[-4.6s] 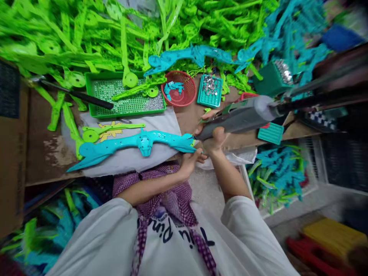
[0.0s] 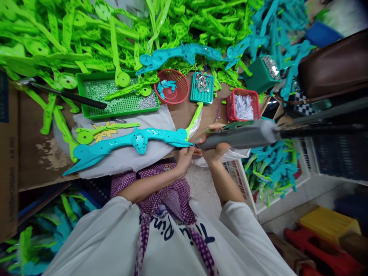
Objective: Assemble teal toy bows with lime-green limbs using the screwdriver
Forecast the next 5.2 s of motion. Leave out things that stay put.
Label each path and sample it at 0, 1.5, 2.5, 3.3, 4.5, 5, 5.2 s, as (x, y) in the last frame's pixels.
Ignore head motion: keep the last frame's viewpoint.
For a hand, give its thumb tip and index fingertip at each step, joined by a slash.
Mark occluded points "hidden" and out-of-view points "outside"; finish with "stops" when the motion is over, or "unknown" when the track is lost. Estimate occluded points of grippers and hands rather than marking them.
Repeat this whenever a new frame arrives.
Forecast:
teal toy bow with lime-green limbs: (140, 140) (139, 138) (139, 138) (140, 140) (141, 139) (139, 141) (144, 149)
left hand: (195, 144)/(199, 150) (144, 159)/(145, 157) (138, 159)/(139, 158) (120, 149)/(118, 141) (120, 148)/(119, 141) (68, 161)/(63, 154) (79, 174)/(61, 167)

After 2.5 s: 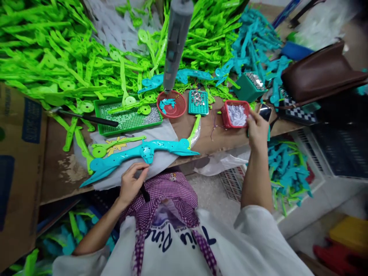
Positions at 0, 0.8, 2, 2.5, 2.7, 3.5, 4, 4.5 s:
teal toy bow with lime-green limbs: (147, 150) (147, 152) (148, 151) (147, 152) (152, 159) (151, 164) (151, 160) (152, 155)
left hand: (147, 168)/(148, 167) (130, 160)/(129, 154) (130, 160)/(129, 153) (87, 173)/(82, 168) (96, 184)/(80, 179) (79, 187)/(83, 183) (78, 177)/(82, 173) (85, 166)/(78, 165)
right hand: (244, 116)/(244, 117) (163, 136)/(165, 136) (167, 144)/(164, 138) (132, 192)/(134, 193) (117, 182)/(115, 185) (115, 183)/(112, 185) (195, 151)/(198, 147) (209, 114)/(208, 124)

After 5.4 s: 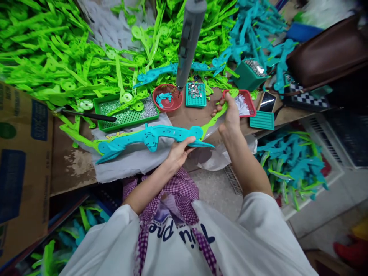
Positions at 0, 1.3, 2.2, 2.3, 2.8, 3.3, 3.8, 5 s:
teal toy bow with lime-green limbs: (151, 136) (156, 143) (150, 143) (156, 140) (156, 137) (155, 139) (152, 141) (149, 143)
small hammer with black handle: (86, 114) (86, 114) (86, 114) (88, 118) (72, 120) (172, 140) (205, 150) (203, 143)
left hand: (195, 138)/(188, 137) (135, 155)/(137, 147) (145, 152)/(146, 149) (143, 153)/(146, 151) (142, 154)/(146, 151) (139, 149)/(139, 141) (175, 140)/(177, 129) (172, 142)/(174, 133)
right hand: (227, 88)/(222, 103) (190, 135)/(186, 127) (124, 118)/(118, 115) (101, 121)/(101, 121) (91, 136)/(91, 130) (172, 145)/(163, 150) (199, 150)/(203, 150) (205, 143)/(201, 153)

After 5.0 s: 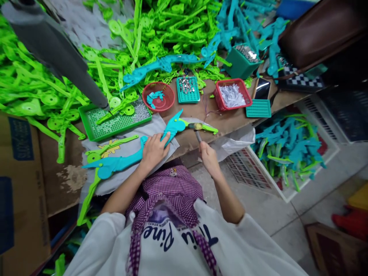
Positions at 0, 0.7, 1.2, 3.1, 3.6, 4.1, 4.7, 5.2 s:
teal toy bow with lime-green limbs: (144, 148) (144, 148) (151, 145) (136, 141) (139, 135) (145, 137) (142, 145) (139, 159)
small hammer with black handle: (200, 140) (224, 147) (160, 147) hidden (132, 66) (125, 68) stops
left hand: (168, 144)/(169, 133) (169, 144)/(169, 134) (137, 172)/(135, 167) (14, 220)/(14, 225) (8, 216)/(8, 221) (17, 216)/(6, 206) (117, 158)/(117, 151) (120, 157)/(118, 168)
right hand: (202, 141)/(199, 151) (226, 142)/(221, 153) (159, 148)/(165, 158) (153, 44)/(158, 57) (138, 54)/(136, 56) (154, 132)/(151, 128) (153, 138)/(151, 133) (173, 159)/(169, 153)

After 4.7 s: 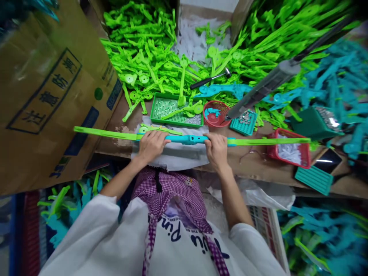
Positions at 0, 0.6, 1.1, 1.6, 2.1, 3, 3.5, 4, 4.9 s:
teal toy bow with lime-green limbs: (190, 140) (181, 148) (185, 142) (185, 145) (192, 133) (188, 133) (187, 134) (187, 136) (194, 127)
left hand: (168, 137)/(167, 134) (165, 138)/(157, 146) unknown
right hand: (204, 139)/(201, 134) (213, 165)/(212, 158) (222, 157)/(220, 150) (219, 160)/(217, 155) (227, 143)/(226, 135) (188, 140)/(186, 132) (188, 139)/(187, 132) (188, 143)/(187, 135) (195, 134)/(195, 124)

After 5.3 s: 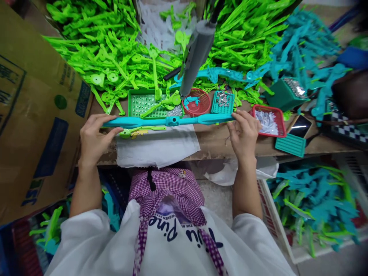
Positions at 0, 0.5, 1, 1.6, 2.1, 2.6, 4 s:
teal toy bow with lime-green limbs: (173, 120) (172, 121) (170, 122) (173, 117) (170, 118) (160, 159) (127, 207)
left hand: (122, 128)/(117, 116) (120, 128)/(113, 114) (105, 126)/(99, 122) (102, 113)/(94, 107) (157, 125)/(158, 119) (147, 163)/(149, 154) (121, 209)/(118, 211)
right hand: (228, 123)/(231, 113) (214, 121)/(211, 117) (231, 122)/(234, 111) (235, 109)/(231, 113) (241, 114)/(236, 123) (225, 164)/(224, 159) (161, 174)/(158, 171)

